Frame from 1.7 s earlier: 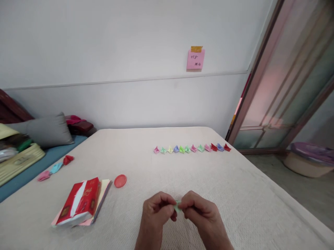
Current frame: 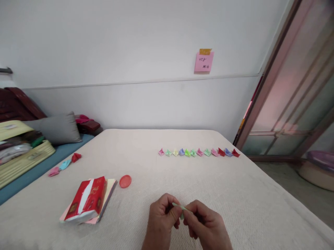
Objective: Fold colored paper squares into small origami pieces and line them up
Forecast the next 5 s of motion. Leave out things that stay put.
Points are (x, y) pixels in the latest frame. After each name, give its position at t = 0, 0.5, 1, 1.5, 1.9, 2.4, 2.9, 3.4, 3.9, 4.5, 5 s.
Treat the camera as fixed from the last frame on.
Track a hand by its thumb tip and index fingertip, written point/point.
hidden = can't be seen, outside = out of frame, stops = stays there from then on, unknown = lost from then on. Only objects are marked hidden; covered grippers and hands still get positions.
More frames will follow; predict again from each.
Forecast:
light green origami piece: (181, 208) (181, 215) (180, 202) (181, 204) (181, 202) (181, 204) (183, 206) (185, 209) (186, 214) (188, 219) (186, 220)
left hand: (183, 203)/(181, 210) (181, 201)/(180, 215) (182, 203)/(179, 218) (186, 207)/(182, 211) (182, 204)/(176, 199) (179, 204)/(177, 194) (188, 214)/(186, 201) (197, 220)/(190, 213) (200, 240)/(184, 224) (188, 214)/(187, 214) (184, 209)/(186, 213)
right hand: (182, 207)/(187, 222) (181, 208)/(187, 223) (184, 202)/(189, 218) (185, 202)/(185, 210) (186, 207)/(184, 206) (186, 208)/(185, 213) (185, 207)/(185, 209) (185, 207)/(190, 213) (183, 224)/(192, 223) (183, 209)/(190, 223) (182, 205)/(188, 221)

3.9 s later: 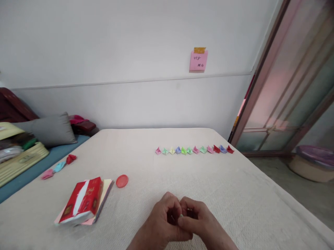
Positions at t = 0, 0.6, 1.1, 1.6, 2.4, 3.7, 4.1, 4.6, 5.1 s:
light green origami piece: (181, 210) (183, 215) (181, 216) (176, 209) (177, 206) (178, 203) (175, 197) (176, 200) (177, 201)
left hand: (194, 235)/(179, 220) (183, 210)/(182, 210) (179, 205)/(181, 209) (175, 199)/(176, 206) (175, 197)/(177, 205) (176, 208)/(179, 206) (174, 197)/(174, 199) (174, 195)/(177, 200) (173, 197)/(177, 196)
right hand: (179, 220)/(187, 218) (178, 205)/(185, 218) (177, 202)/(184, 217) (178, 211)/(178, 206) (179, 209)/(181, 206) (186, 200)/(186, 203) (181, 204)/(177, 208) (179, 205)/(174, 207) (182, 204)/(179, 209)

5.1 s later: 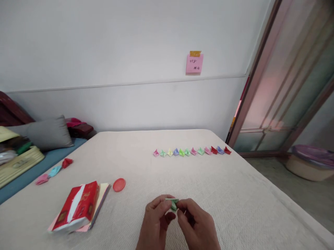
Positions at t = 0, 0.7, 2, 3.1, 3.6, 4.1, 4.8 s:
light green origami piece: (174, 204) (174, 203) (178, 202) (175, 204) (178, 206) (178, 212) (177, 209)
left hand: (170, 200)/(174, 199) (173, 201)/(176, 201) (173, 207)/(180, 206) (170, 202)/(174, 207) (173, 208)/(180, 214) (172, 209)/(178, 215) (168, 204)/(167, 205)
right hand: (178, 208)/(175, 213) (181, 208)/(176, 207) (184, 206)/(182, 215) (183, 206)/(182, 207) stops

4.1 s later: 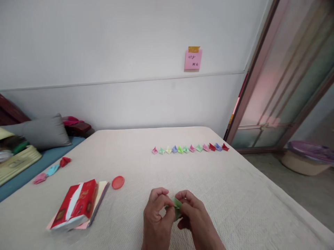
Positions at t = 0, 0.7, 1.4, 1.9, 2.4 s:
left hand: (170, 205)/(176, 211) (166, 200)/(165, 201) (172, 203)/(172, 198) (166, 197)/(169, 199) (164, 200)/(168, 199)

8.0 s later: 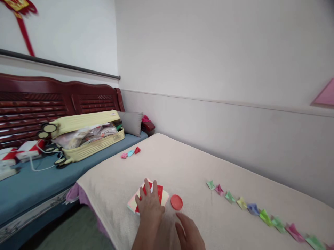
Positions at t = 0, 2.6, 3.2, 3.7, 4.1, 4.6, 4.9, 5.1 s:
pale yellow paper sheet: (164, 198) outside outside outside outside outside outside outside
red tissue pack: (149, 197) (153, 204) stops
left hand: (156, 210)/(154, 182) outside outside outside outside outside outside outside

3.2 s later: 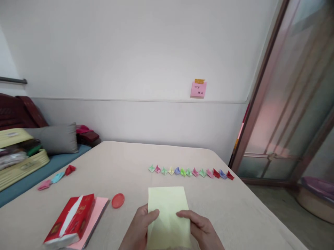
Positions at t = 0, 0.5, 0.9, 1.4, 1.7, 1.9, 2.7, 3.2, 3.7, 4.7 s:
pale yellow paper sheet: (168, 217) (168, 214) (172, 206) (170, 207) (167, 205) (163, 207) (170, 226) (168, 215) (170, 211) (169, 220)
left hand: (161, 209)/(167, 203) (158, 209)/(164, 210) (154, 206)/(163, 202) (158, 205)/(161, 199) (160, 207)/(162, 204) (156, 205)/(160, 207) (166, 213)/(164, 228) (162, 210)/(164, 220) (166, 213)/(161, 222) (163, 209)/(161, 222)
right hand: (185, 221)/(180, 217) (183, 216)/(181, 221) (182, 211)/(184, 213) (180, 213)/(186, 199) (176, 213)/(182, 203) (185, 205)/(184, 204) (174, 220)/(173, 210) (174, 213)/(176, 229) (174, 215)/(172, 218) (170, 221)/(169, 215)

